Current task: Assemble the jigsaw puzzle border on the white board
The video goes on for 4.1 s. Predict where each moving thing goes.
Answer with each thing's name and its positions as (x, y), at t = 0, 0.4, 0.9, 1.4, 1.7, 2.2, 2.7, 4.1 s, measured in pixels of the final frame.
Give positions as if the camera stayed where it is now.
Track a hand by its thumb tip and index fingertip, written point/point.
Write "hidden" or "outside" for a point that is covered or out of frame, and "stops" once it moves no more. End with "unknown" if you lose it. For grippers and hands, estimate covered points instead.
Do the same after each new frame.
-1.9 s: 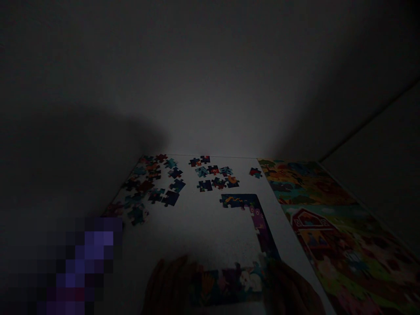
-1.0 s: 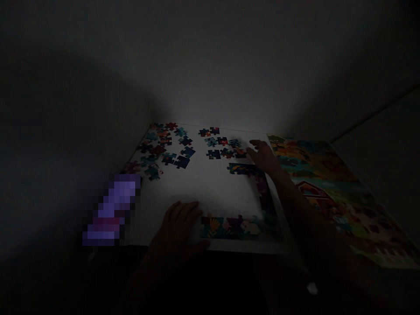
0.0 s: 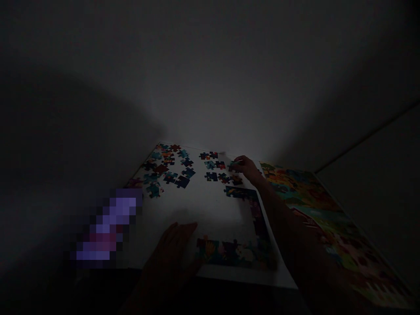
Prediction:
teal patterned puzzle piece: (232, 165) (204, 193) (203, 196) (189, 219) (186, 227) (187, 247) (190, 252) (196, 250)
left hand: (194, 254)/(194, 226) (197, 253)/(198, 228) (195, 248)/(196, 228) (174, 234)/(181, 218) (179, 244)/(183, 222) (181, 253)/(191, 233) (182, 258)/(192, 239) (185, 258)/(196, 249)
right hand: (231, 167)/(233, 164) (207, 178)/(204, 174) (204, 205)/(206, 189) (191, 217)/(183, 213) (208, 216)/(196, 211) (214, 265)/(207, 250) (212, 263)/(208, 251) (212, 262)/(209, 249)

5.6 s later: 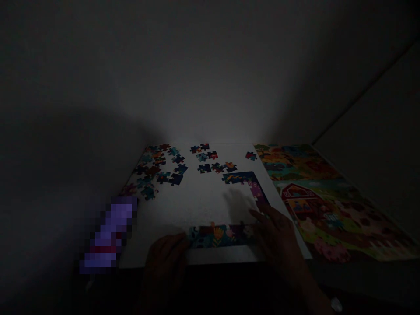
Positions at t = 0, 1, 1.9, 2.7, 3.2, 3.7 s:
teal corner puzzle piece: (202, 157) hidden (185, 220) (186, 240) (185, 239) (181, 240)
left hand: (178, 251)/(188, 242) (208, 156)/(207, 151) (180, 227)/(180, 215) (177, 247)/(182, 239) (178, 248)/(182, 236) (175, 268)/(182, 250)

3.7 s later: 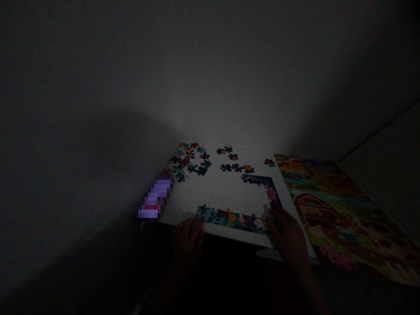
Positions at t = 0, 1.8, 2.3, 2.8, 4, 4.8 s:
right hand: (268, 219)/(269, 211) (273, 229)/(266, 218) unknown

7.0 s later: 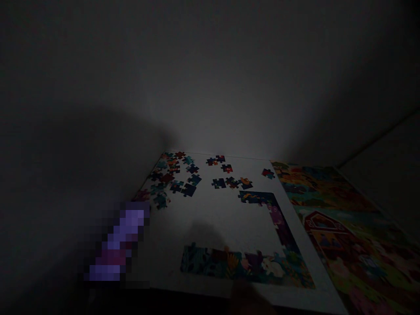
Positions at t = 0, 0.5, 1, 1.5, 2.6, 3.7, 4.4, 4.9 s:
red and blue puzzle piece: (268, 173) (268, 173) (270, 172) (195, 235) (195, 231) stops

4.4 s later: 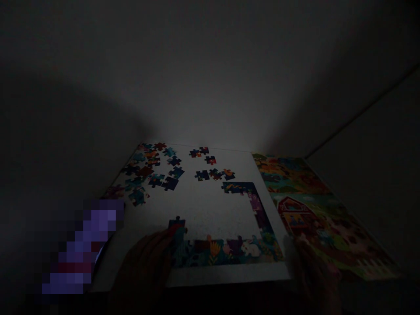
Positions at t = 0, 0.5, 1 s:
right hand: (298, 269)/(293, 247) (302, 283)/(292, 263) (304, 256)/(302, 235)

